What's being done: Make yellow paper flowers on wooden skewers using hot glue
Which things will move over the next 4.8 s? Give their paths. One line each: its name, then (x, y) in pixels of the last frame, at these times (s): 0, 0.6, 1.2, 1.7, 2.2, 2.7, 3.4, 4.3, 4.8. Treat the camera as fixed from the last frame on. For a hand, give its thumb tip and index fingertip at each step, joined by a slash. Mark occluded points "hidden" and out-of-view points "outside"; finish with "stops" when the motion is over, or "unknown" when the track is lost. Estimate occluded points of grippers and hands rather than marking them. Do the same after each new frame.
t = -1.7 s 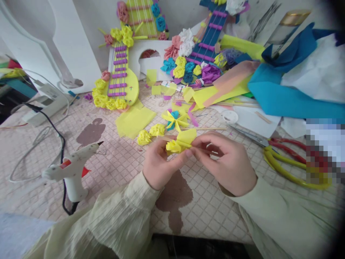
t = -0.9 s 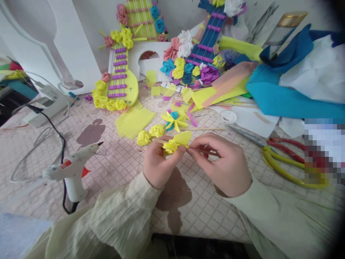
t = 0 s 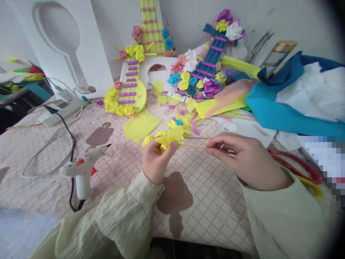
yellow paper flower with rolled petals: (169, 140) (160, 140) (191, 155) (190, 148) (188, 144) (188, 144) (188, 143) (183, 152) (185, 154)
wooden skewer: (205, 148) (208, 139) (217, 147) (210, 145) (215, 145) (212, 144) (204, 135) (195, 143) (195, 144)
left hand: (177, 142)/(176, 141) (167, 136)/(166, 138) (203, 170)/(199, 163) (200, 162)/(197, 153) (197, 158)/(193, 149) (196, 159)/(190, 147) (193, 139)/(189, 142) (188, 145)/(189, 141) (188, 145)/(190, 142)
right hand: (209, 149)/(208, 150) (218, 145)/(219, 144) (199, 156)/(201, 156) (199, 150)/(205, 155) (203, 150)/(204, 155) (197, 152)/(198, 152) (194, 144)/(202, 148) (198, 145)/(194, 148) (199, 146)/(196, 149)

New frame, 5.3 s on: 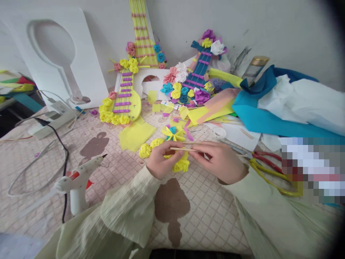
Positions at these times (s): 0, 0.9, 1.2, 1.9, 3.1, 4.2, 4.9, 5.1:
yellow paper flower with rolled petals: (181, 162) (182, 161) (183, 161) (185, 161) (183, 161) (181, 156) stops
left hand: (184, 152)/(183, 149) (185, 154)/(185, 150) (185, 154)/(185, 150) (187, 156)/(186, 151) (187, 154)/(187, 153) (186, 158)/(184, 149) (192, 162)/(185, 148) (190, 160)/(188, 154)

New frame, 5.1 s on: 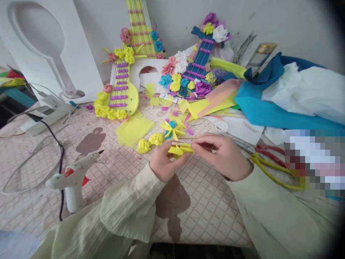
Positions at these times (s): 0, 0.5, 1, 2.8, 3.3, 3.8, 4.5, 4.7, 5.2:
yellow paper flower with rolled petals: (180, 150) (180, 150) (176, 148) (181, 151) (180, 152) (178, 155) (176, 156) stops
wooden skewer: (193, 147) (193, 148) (192, 148) (195, 146) (196, 146) (195, 149) (193, 153) stops
white hot glue gun: (72, 176) (72, 176) (72, 176) (72, 176) (73, 175) (156, 224) (169, 202) stops
left hand: (190, 155)/(188, 149) (190, 154)/(189, 149) (185, 149)/(186, 150) (76, 240)/(104, 217) (88, 185)/(79, 198) (159, 219)/(157, 221) (167, 202)/(167, 198) (165, 202)/(167, 200) (167, 203)/(169, 198)
right hand: (194, 147)/(191, 147) (194, 149)/(191, 149) (192, 150)/(187, 150) (193, 148)/(189, 149) (193, 149)/(189, 151) (191, 151)/(189, 158) (188, 152)/(187, 161) stops

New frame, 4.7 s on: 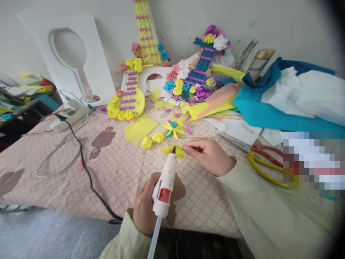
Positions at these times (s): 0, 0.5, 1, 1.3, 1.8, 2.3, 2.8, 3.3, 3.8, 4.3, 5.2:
white hot glue gun: (165, 187) (166, 187) (166, 187) (168, 188) (170, 188) (170, 188) (171, 189) (172, 189) (171, 197) (87, 171) (87, 156)
left hand: (163, 188)/(164, 188) (164, 189)/(166, 186) (166, 189)/(167, 185) (166, 189)/(167, 184) (165, 191)/(166, 189) (165, 191)/(167, 188) (166, 190)/(168, 186) (167, 192)/(170, 181) (168, 193)/(170, 183) (106, 176)/(101, 187) (106, 247)/(94, 233)
right hand: (184, 148)/(183, 156) (183, 148)/(184, 156) (183, 148)/(184, 156) (183, 147)/(184, 156) (184, 147)/(187, 158) (184, 147)/(189, 159) (184, 148)/(188, 158) (184, 148)/(189, 158) (185, 146)/(190, 157) (185, 146)/(190, 158) (185, 146)/(193, 158)

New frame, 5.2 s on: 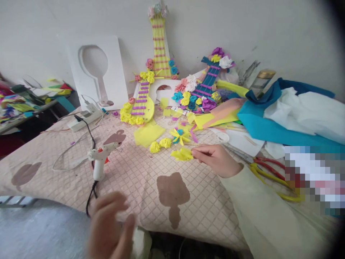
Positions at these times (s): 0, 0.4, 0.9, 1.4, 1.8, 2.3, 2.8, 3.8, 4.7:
yellow paper flower with rolled petals: (182, 154) (186, 152) (183, 153) (183, 152) (183, 153) (182, 155) (180, 168) (172, 149) (165, 143)
wooden skewer: (197, 152) (201, 149) (198, 152) (197, 152) (197, 153) (196, 153) (189, 159) (187, 152) (191, 147)
left hand: (111, 245)/(102, 228) (191, 160)/(190, 154) (188, 158)/(187, 157) (187, 157)/(186, 157) (187, 158)/(185, 157) (186, 160)/(186, 154) (189, 164)/(187, 156) (178, 151)/(180, 149) (171, 142)/(170, 144)
right hand: (192, 152)/(199, 163) (196, 149)/(199, 160) (193, 152)/(189, 154) (192, 153)/(189, 153) (191, 154)/(190, 153) (191, 153)/(190, 152) (193, 158)/(190, 157) (188, 156)/(186, 154) (194, 151)/(191, 154)

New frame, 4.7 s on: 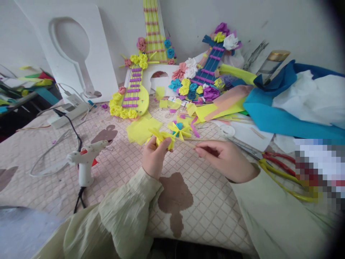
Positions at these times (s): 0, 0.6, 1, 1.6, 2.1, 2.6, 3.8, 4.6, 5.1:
yellow paper flower with rolled petals: (163, 140) (179, 142) (197, 148) (195, 153) (194, 156) (197, 150) (198, 160) (196, 157) (196, 154)
wooden skewer: (194, 144) (201, 140) hidden hidden hidden hidden hidden hidden hidden
left hand: (170, 139)/(168, 141) (189, 153)/(184, 138) (202, 144)/(198, 140) (199, 142)/(195, 144) (194, 146)/(195, 145) (196, 154)/(196, 146) (199, 160)/(201, 150) (197, 155)/(198, 148) (195, 148)/(194, 143)
right hand: (198, 150)/(194, 152) (202, 144)/(198, 144) (200, 149)/(195, 141) (197, 146)/(196, 145) (195, 151)/(198, 145) (200, 159)/(205, 149) (200, 168)/(202, 162) (199, 167)/(205, 167) (199, 158)/(201, 157)

